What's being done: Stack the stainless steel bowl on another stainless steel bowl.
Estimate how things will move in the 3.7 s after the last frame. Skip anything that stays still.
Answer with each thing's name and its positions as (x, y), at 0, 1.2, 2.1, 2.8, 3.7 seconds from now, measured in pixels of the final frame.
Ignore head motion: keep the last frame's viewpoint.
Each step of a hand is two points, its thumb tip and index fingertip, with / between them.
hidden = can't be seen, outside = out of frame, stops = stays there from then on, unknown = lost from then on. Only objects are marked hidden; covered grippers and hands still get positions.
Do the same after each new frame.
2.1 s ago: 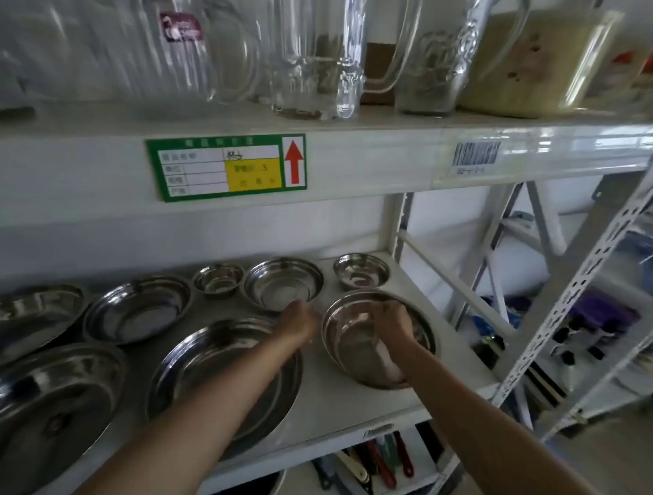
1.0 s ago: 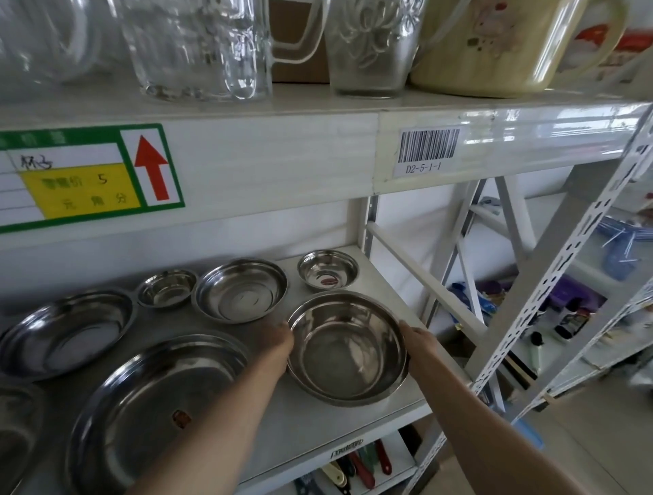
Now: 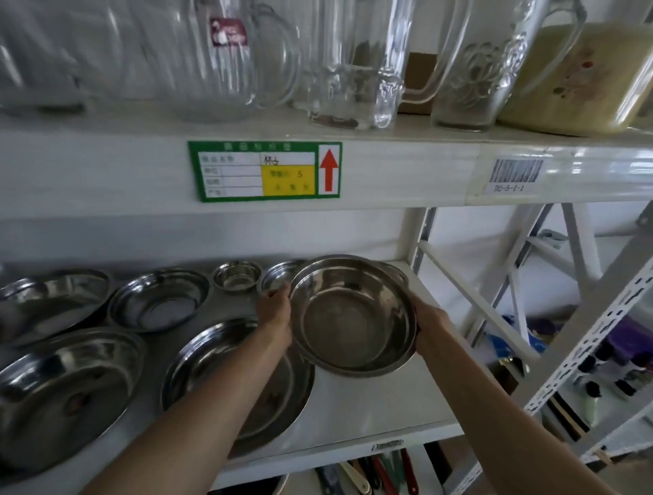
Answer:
large steel bowl: (352, 315) (137, 336) (65, 383) (73, 394) (83, 397)
left hand: (291, 278)/(292, 288) (26, 327)/(38, 331) outside outside outside
right hand: (397, 292)/(400, 305) (185, 292)/(200, 293) (128, 329)/(135, 336) (139, 341)/(146, 343) (131, 348)/(148, 350)

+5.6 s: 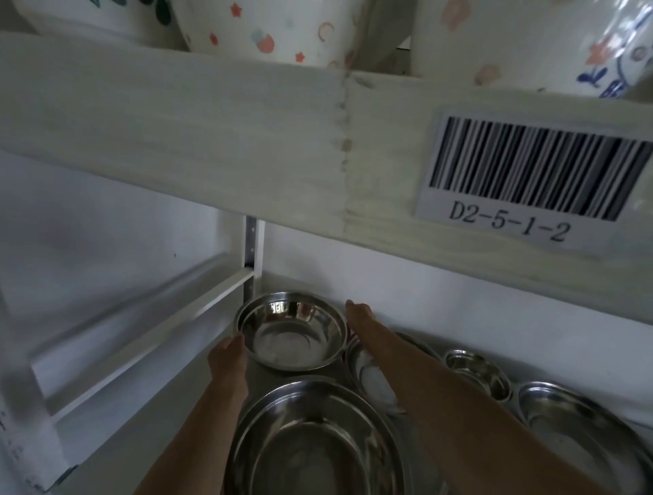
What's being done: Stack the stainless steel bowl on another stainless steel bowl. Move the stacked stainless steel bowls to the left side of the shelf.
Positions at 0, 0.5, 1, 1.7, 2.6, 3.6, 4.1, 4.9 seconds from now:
large steel bowl: (292, 331) (289, 327) (285, 323) (301, 329) (313, 449) (319, 482) (319, 486) (395, 459)

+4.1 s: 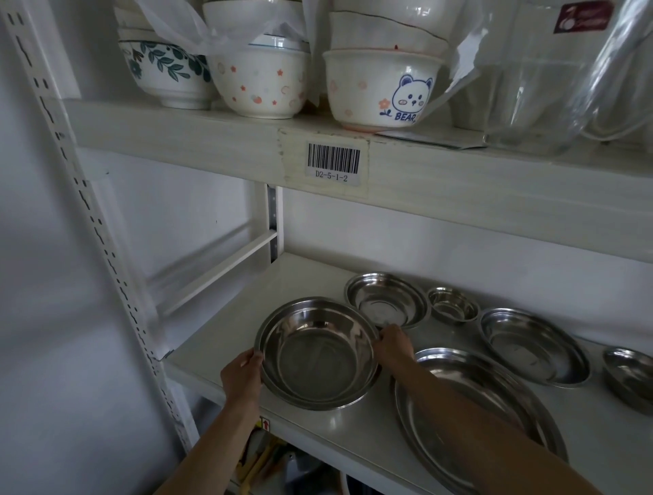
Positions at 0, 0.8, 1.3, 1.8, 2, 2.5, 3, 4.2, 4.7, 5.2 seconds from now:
large steel bowl: (318, 352) (357, 327) (432, 334) (559, 383) (603, 409) outside outside outside outside (580, 473)
wide shallow steel dish with orange sticker: (477, 425) (477, 425) (477, 425) (477, 425) (477, 425) (477, 425) (477, 425) (488, 434) (454, 415) (399, 379)
left hand: (262, 353)/(271, 356) (299, 322)/(305, 323) (370, 312)/(375, 321) (468, 336)/(477, 344) (497, 351)/(508, 358) (565, 398)/(572, 398) (596, 444)/(617, 478) (534, 487)/(532, 493) (490, 467)/(467, 459) (427, 424)/(412, 422)
right hand: (378, 342)/(379, 342) (421, 327)/(415, 335) (499, 337)/(497, 354) (628, 400)/(637, 424) outside outside outside outside outside (644, 491)/outside

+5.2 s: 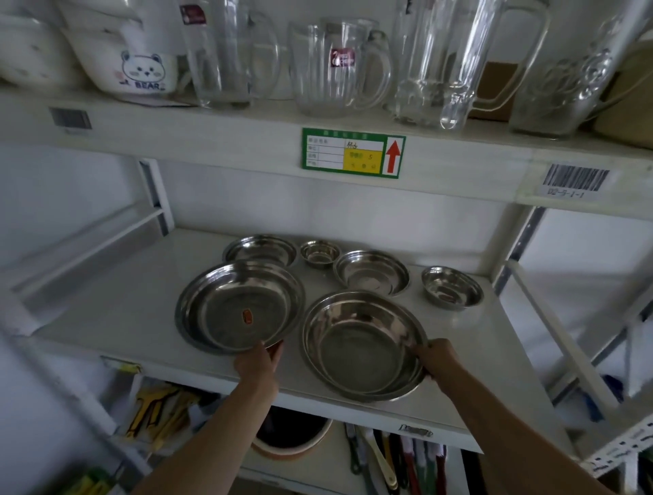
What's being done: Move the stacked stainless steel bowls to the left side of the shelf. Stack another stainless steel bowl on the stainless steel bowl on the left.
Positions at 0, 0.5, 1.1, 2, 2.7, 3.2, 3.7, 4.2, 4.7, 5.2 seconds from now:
large steel bowl: (363, 345) (303, 327) (242, 321) (227, 316) (226, 315) (230, 304) stops
wide shallow steel dish with orange sticker: (240, 307) (185, 294) (125, 292) (116, 296) stops
left hand: (260, 335)/(257, 339) (201, 320)/(201, 324) (135, 318)/(139, 324) (117, 322)/(114, 329) (121, 318)/(122, 332) (139, 301)/(144, 317) (212, 242)/(217, 251) (223, 251)/(220, 262) (231, 253)/(227, 262) (230, 257)/(229, 256)
right hand: (412, 350)/(417, 361) (352, 326)/(357, 338) (291, 315)/(296, 323) (277, 321)/(279, 326) (272, 316)/(281, 324) (288, 281)/(297, 297) (301, 264)/(301, 268) (296, 265)/(292, 266) (289, 262)/(286, 270) (287, 263)/(286, 265)

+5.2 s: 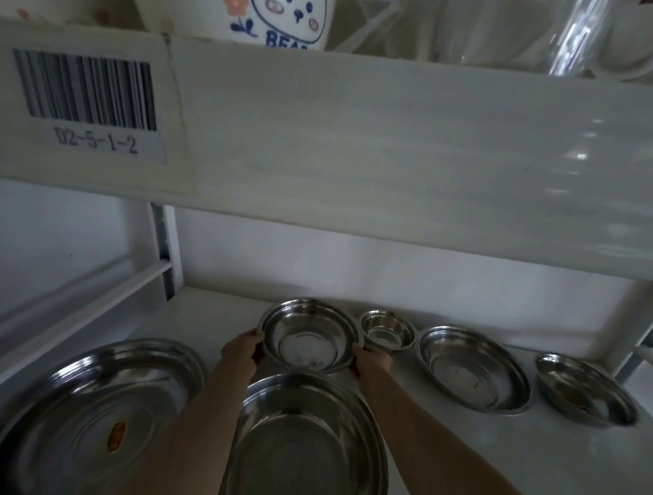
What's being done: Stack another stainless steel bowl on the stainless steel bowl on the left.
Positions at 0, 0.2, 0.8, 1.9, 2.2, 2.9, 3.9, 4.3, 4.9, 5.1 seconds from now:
medium steel bowl: (308, 336) (309, 324) (346, 302) (478, 352) (466, 359) (460, 364) (461, 392) (460, 434) (457, 485) (454, 489)
left hand: (268, 336)/(263, 333) (264, 328)/(262, 319) (303, 301)/(299, 295) (437, 347)/(429, 349) (432, 351)/(431, 353) (428, 363)/(424, 360) (430, 401)/(425, 393) (429, 458)/(423, 447) outside outside
right hand: (350, 346)/(349, 351) (352, 339)/(351, 340) (392, 320)/(387, 319) (550, 371)/(540, 378) (533, 373)/(531, 381) (523, 371)/(528, 387) (552, 412)/(541, 424) (573, 460)/(561, 471) outside outside

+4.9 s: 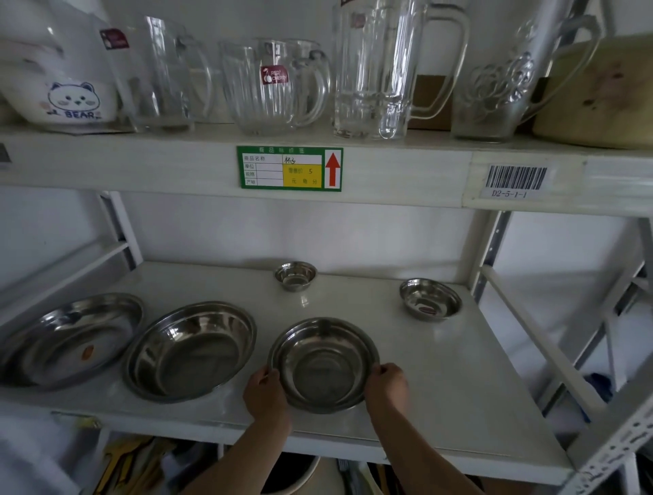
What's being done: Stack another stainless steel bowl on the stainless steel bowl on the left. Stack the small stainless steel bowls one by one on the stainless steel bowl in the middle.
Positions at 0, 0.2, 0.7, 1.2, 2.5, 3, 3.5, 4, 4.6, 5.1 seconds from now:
medium steel bowl: (323, 364) (321, 367) (322, 366) (319, 351) stops
small steel bowl with red sticker: (430, 298) (430, 298) (430, 298) (430, 298) (430, 298) (430, 298) (429, 299) (427, 299) (400, 279) (333, 273)
left hand: (276, 373)/(273, 366) (273, 372)/(271, 367) (268, 367)/(273, 373) (348, 326)/(349, 331) (407, 311)/(409, 318) (416, 312)/(419, 319) (426, 309)/(426, 314) (422, 312)/(424, 314) (400, 296)/(398, 298) (336, 292)/(336, 294)
right hand: (377, 368)/(371, 375) (375, 369)/(369, 379) (377, 357)/(376, 376) (416, 332)/(410, 352) (443, 313)/(432, 324) (447, 313)/(438, 327) (453, 318)/(444, 326) (452, 319)/(444, 329) (428, 313)/(419, 323) (376, 291)/(371, 304)

